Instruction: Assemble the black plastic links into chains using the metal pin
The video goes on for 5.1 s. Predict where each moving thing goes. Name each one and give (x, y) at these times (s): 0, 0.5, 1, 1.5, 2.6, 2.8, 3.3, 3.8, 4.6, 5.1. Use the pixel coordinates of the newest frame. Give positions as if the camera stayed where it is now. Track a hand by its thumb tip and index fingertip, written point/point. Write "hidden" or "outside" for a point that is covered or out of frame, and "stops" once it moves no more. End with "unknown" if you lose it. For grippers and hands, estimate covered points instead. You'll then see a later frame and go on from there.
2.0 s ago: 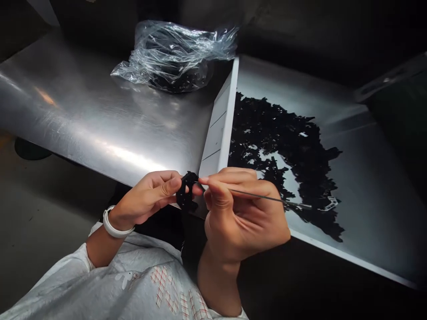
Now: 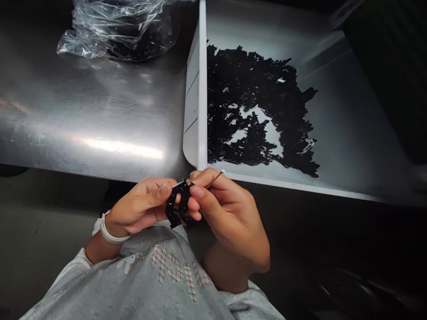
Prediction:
thin metal pin: (212, 182) (219, 182) (221, 183) (226, 186) (227, 205) (219, 209) (234, 214) (252, 219) (195, 192) (187, 191)
black plastic link assembly: (179, 204) (180, 199) (182, 197) (184, 196) (179, 187) (179, 189) (182, 213) (202, 213) (195, 215) (211, 212)
left hand: (174, 183)/(185, 206) (178, 181)/(185, 198) (179, 179)/(185, 197) (180, 177)/(186, 198) (172, 169)/(182, 186) (168, 174)/(176, 193) (151, 206)/(136, 212) (182, 221)/(179, 220) (204, 231)/(200, 215) (206, 249)/(202, 229)
right hand: (185, 182)/(190, 201) (192, 187)/(189, 192) (191, 189)/(192, 190) (193, 183)/(196, 188) (203, 193)/(195, 197) (198, 205)/(186, 202) unknown

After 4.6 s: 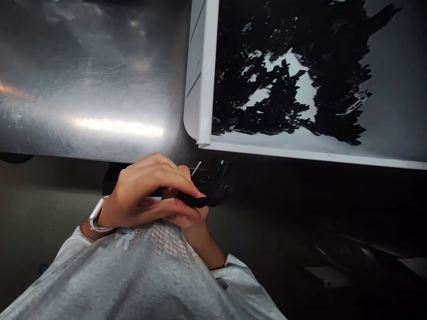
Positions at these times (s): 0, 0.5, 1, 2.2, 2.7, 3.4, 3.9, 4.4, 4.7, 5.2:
thin metal pin: (195, 170) (188, 169) (183, 169) hidden hidden (193, 190) (340, 173) (331, 162) (277, 175) (242, 171)
black plastic link assembly: (193, 196) (212, 191) (177, 172) hidden hidden hidden hidden hidden hidden hidden
black plastic link assembly: hidden hidden hidden hidden hidden (339, 21) (239, 166) (205, 172) (185, 170) (175, 178)
left hand: (203, 212)/(196, 196) (204, 230)/(200, 210) (174, 195)/(180, 141) (242, 85)/(244, 78) (225, 108)/(230, 103) (389, 29)/(328, 53) (263, 149)/(252, 140) (195, 169)/(173, 176) (180, 163)/(161, 162) (183, 164)/(168, 168)

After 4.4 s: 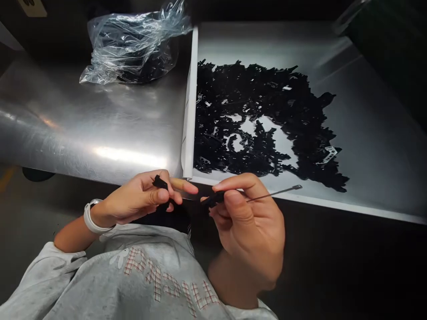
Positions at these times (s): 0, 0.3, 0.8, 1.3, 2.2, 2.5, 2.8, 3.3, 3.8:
thin metal pin: (260, 197) (234, 204) (214, 200) (208, 194) (209, 197) (205, 193) (205, 189) (208, 189) (214, 192)
black plastic link assembly: (187, 197) (175, 195) (168, 201) (167, 202) (172, 211) (174, 206) stops
left hand: (176, 192)/(167, 199) (169, 188)/(159, 188) (176, 192)/(163, 193) (159, 191)/(163, 190) (160, 210)/(160, 212) (161, 201)/(163, 209) (159, 187)/(160, 209) (162, 187)/(162, 206) (164, 191)/(167, 211)
right hand: (224, 185)/(214, 193) (206, 182)/(186, 186) (180, 187)/(174, 191) (169, 189)/(172, 194) (186, 197)/(185, 202) (187, 192)/(179, 201) (186, 191)/(184, 200) (189, 190)/(183, 195) (180, 192)/(182, 185)

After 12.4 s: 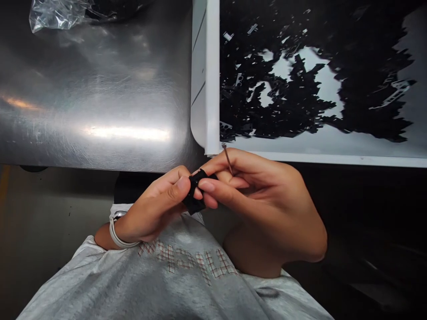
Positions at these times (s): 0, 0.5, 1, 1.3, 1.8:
thin metal pin: (228, 161) hidden (312, 195) (310, 193) (298, 188)
black plastic link assembly: (195, 191) (187, 183) (191, 185) (194, 185) (195, 182)
left hand: (194, 171)/(194, 198) (179, 166)/(185, 190) (180, 165)/(189, 192) (189, 164)/(192, 190) (186, 165)/(191, 189)

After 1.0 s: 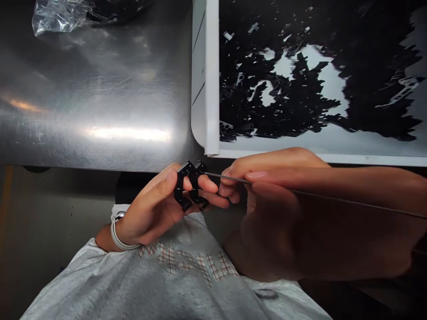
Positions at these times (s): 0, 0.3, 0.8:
thin metal pin: (314, 195) (312, 193) (300, 188)
left hand: (180, 165)/(189, 192) (188, 163)/(193, 190) (186, 165)/(191, 188)
right hand: (230, 171)/(227, 198) (250, 164)/(215, 199) (243, 172)/(219, 179)

